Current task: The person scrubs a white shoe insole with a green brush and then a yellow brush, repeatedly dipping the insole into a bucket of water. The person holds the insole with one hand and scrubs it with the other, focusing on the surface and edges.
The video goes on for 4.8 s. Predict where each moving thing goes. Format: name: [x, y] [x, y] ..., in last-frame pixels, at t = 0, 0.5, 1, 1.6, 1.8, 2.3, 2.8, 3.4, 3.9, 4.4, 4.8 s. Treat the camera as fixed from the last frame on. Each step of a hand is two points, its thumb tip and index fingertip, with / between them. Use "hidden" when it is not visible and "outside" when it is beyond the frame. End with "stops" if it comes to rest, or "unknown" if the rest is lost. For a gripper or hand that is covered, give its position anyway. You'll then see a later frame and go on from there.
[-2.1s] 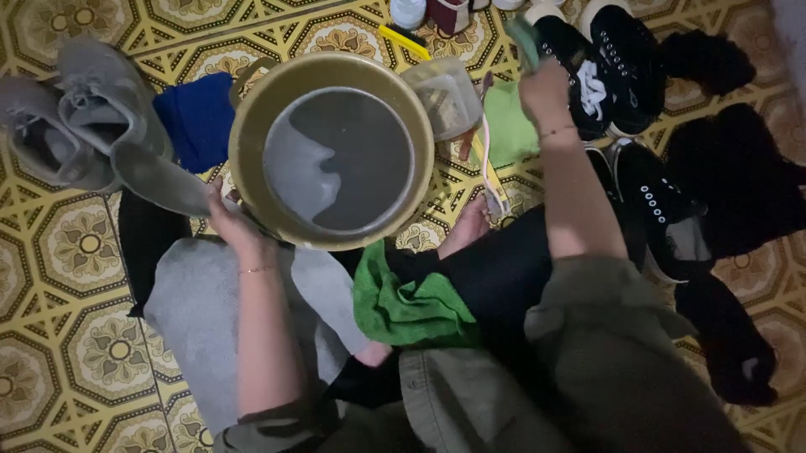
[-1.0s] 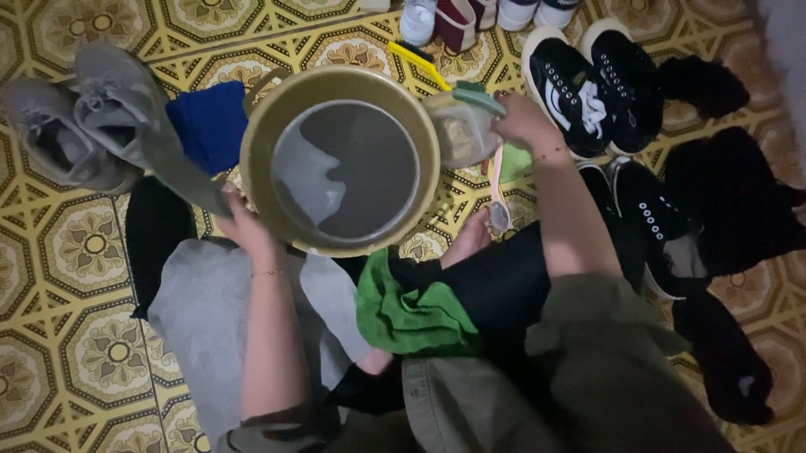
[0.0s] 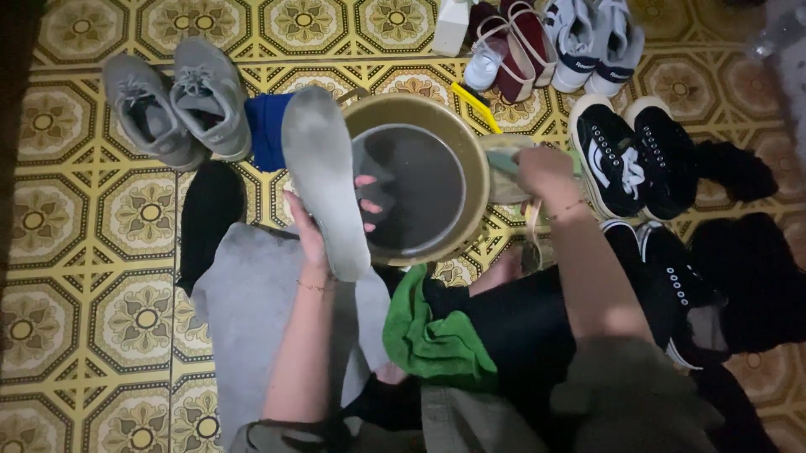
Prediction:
white shoe insole: [325, 184] [357, 180] [395, 193] [395, 185] [401, 190] [394, 184] [394, 184] [415, 192] [402, 191] [436, 204] [400, 221]
green scrub brush: [516, 166] [548, 183] [426, 231] [420, 254] [438, 204] [431, 239] [430, 247] [445, 197] [424, 236] [501, 141] [494, 140]
left hand: [279, 191]/[347, 165] [322, 180]/[370, 164] [372, 182]/[405, 188] [373, 188]/[402, 187] [375, 192]/[412, 197] [363, 196]/[396, 197] [360, 199]/[397, 191] [381, 205]/[418, 205] [355, 196]/[392, 197] [418, 204]/[428, 203] [354, 189]/[422, 196]
right hand: [523, 176]/[518, 171] [563, 207]/[559, 182] [423, 240]/[440, 220] [419, 264]/[444, 251] [439, 213]/[462, 201] [434, 252]/[459, 233] [428, 257]/[457, 244] [438, 209]/[463, 198] [420, 246]/[438, 229] [476, 168]/[484, 182] [481, 158]/[486, 154]

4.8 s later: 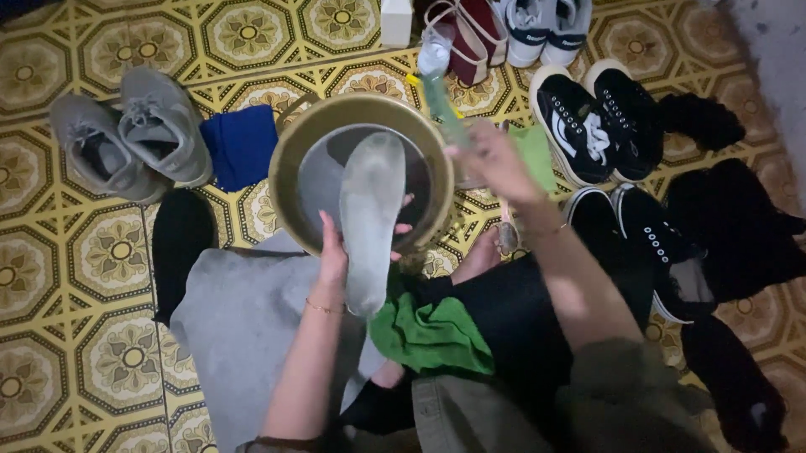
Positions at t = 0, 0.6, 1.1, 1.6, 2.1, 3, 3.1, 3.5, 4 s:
white shoe insole: [370, 220] [365, 226] [363, 236] [367, 246] [363, 249] [373, 251] [363, 247] [355, 243] [362, 256]
green scrub brush: [451, 123] [485, 162] [490, 129] [403, 217] [404, 201] [422, 180] [409, 220] [405, 221] [428, 190]
left hand: [317, 196]/[389, 191] [302, 203]/[373, 186] [324, 199]/[373, 188] [336, 204]/[373, 199] [343, 204]/[363, 195] [358, 206]/[373, 190] [335, 207]/[365, 209] [341, 244]/[341, 204] [331, 205]/[368, 190]
right hand: [441, 144]/[447, 139] [496, 159]/[498, 161] [487, 142]/[508, 139] [396, 233]/[417, 215] [403, 213]/[425, 200] [420, 193]/[451, 180] [407, 230]/[433, 216] [404, 230]/[428, 214] [425, 201]/[453, 191]

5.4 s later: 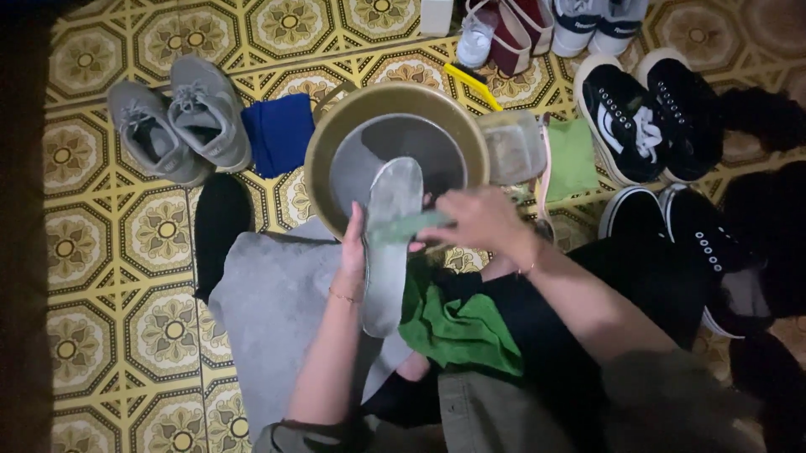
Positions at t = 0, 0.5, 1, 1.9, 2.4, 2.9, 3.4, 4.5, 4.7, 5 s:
white shoe insole: [389, 245] [392, 242] [385, 241] [378, 245] [385, 238] [390, 247] [387, 240] [382, 247] [375, 247] [406, 247]
green scrub brush: [426, 224] [443, 165] [425, 208] [446, 203] [457, 169] [431, 215] [438, 187] [449, 196] [482, 138] [458, 143]
left hand: [350, 188]/[407, 188] [347, 187]/[400, 187] [347, 188]/[396, 191] [334, 189]/[379, 185] [352, 186]/[388, 189] [360, 194]/[408, 187] [349, 188]/[402, 194] [342, 195]/[376, 160] [339, 190]/[384, 167] [371, 196]/[416, 190]
right hand: [422, 236]/[449, 214] [440, 180]/[467, 171] [423, 217]/[451, 206] [443, 211]/[473, 199] [455, 179]/[482, 158] [426, 225]/[451, 205] [436, 203]/[462, 183] [443, 206]/[461, 177] [476, 152]/[492, 156] [451, 182]/[453, 176]

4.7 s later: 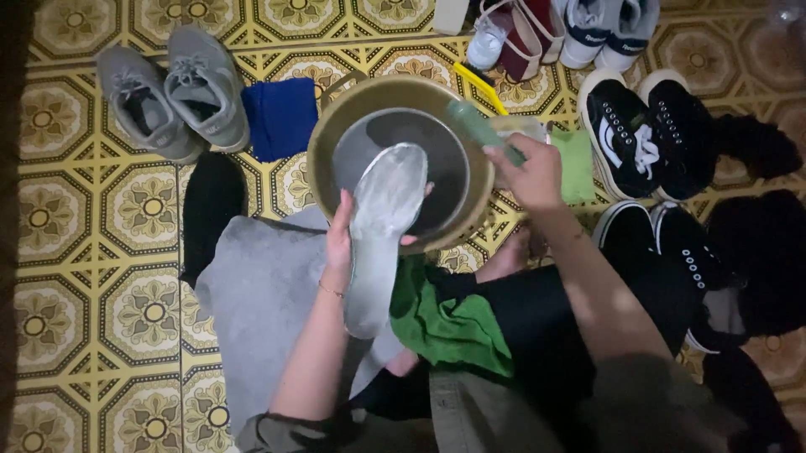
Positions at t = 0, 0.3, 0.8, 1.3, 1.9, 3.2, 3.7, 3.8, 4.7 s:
white shoe insole: [379, 238] [406, 241] [407, 184] [424, 184] [424, 193] [378, 161] [351, 161] [342, 158] [375, 163]
green scrub brush: [491, 138] [468, 141] [487, 152] [427, 240] [453, 190] [424, 244] [442, 220] [495, 159] [569, 153]
pink-handled brush with gray head: [562, 169] [562, 169] [562, 169] [562, 169] [562, 169] [562, 169] [562, 169] [562, 169] [579, 182]
left hand: [347, 177]/[394, 158] [377, 186]/[422, 184] [374, 176]/[416, 167] [388, 191]/[424, 197] [402, 202]/[416, 173] [350, 175]/[387, 164] [339, 180]/[370, 151] [321, 174]/[359, 149] [341, 174]/[383, 155]
right hand: [485, 152]/[499, 157] [458, 179]/[460, 174] [490, 161]/[504, 159] [420, 237]/[459, 221] [450, 178]/[492, 182] [420, 245]/[457, 225] [435, 214]/[477, 198] [486, 153]/[527, 178] [527, 198]/[551, 207]

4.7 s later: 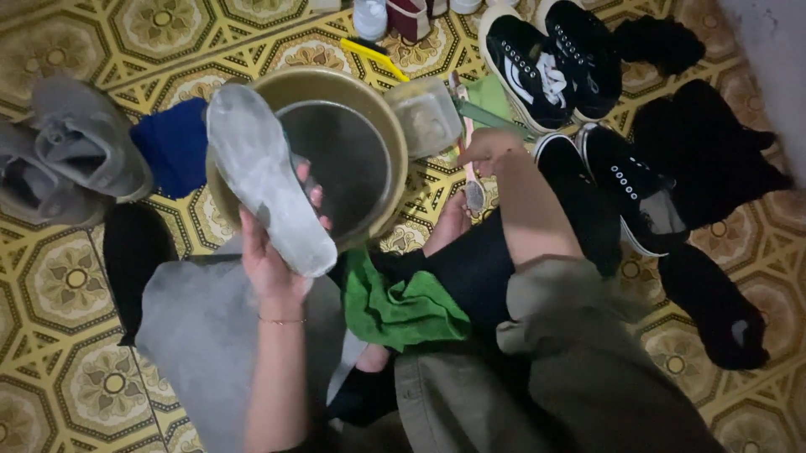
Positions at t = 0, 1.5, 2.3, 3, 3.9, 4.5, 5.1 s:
white shoe insole: [268, 180] [298, 163] [315, 171] [318, 172] [318, 171] [318, 172] [331, 172]
yellow scrub brush: [456, 155] [434, 135] [368, 171] [377, 155] [373, 182] [362, 181] [368, 157]
pink-handled brush with gray head: [467, 148] [329, 158] stops
left hand: [233, 201]/[276, 169] [279, 217]/[288, 168] [316, 250]/[308, 175] [307, 247]/[310, 180] [303, 242]/[315, 181] [305, 248]/[310, 179] [315, 238]/[323, 195]
right hand: [460, 168]/[485, 171] [443, 136]/[442, 130] [373, 142]/[382, 148] [385, 130]/[390, 138] [384, 151]/[398, 170] [374, 153]/[380, 165] [384, 135]/[396, 144]

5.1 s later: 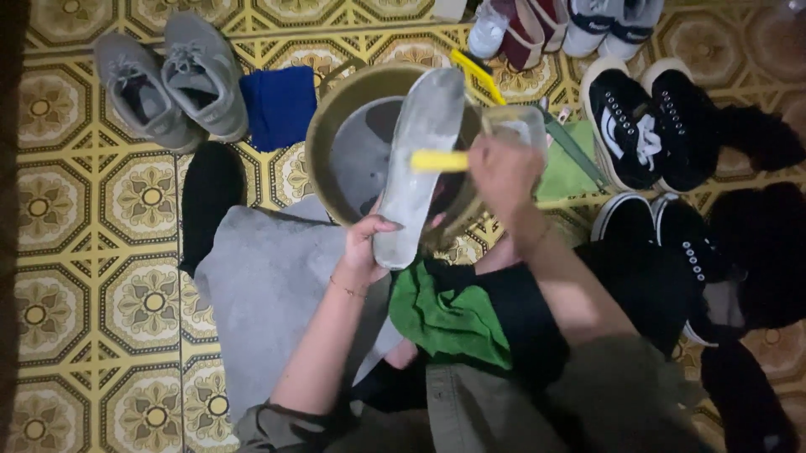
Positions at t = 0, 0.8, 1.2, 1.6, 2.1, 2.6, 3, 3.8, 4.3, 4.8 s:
white shoe insole: [417, 166] [426, 155] [434, 152] [420, 149] [407, 124] [400, 156] [400, 140] [423, 140] [425, 147] [373, 128]
yellow scrub brush: [453, 161] [418, 211] [426, 213] [445, 188] [428, 220] [458, 175] [453, 181] [439, 222] [477, 158] [423, 201]
left hand: [387, 224]/[400, 186] [367, 185]/[403, 170] [385, 188]/[409, 164] [395, 195]/[413, 167] [380, 194]/[392, 167] [393, 190]/[407, 159] [387, 186]/[405, 155] [401, 199]/[416, 170] [405, 200]/[419, 168] [374, 195]/[373, 170]
right hand: [477, 143]/[484, 155] [441, 183]/[452, 200] [451, 182]/[458, 198] [466, 155]/[485, 173] [441, 191]/[459, 211] [483, 151]/[494, 175] [478, 160]/[492, 176] [456, 190]/[473, 212] [501, 143]/[507, 161] [414, 223]/[416, 213]

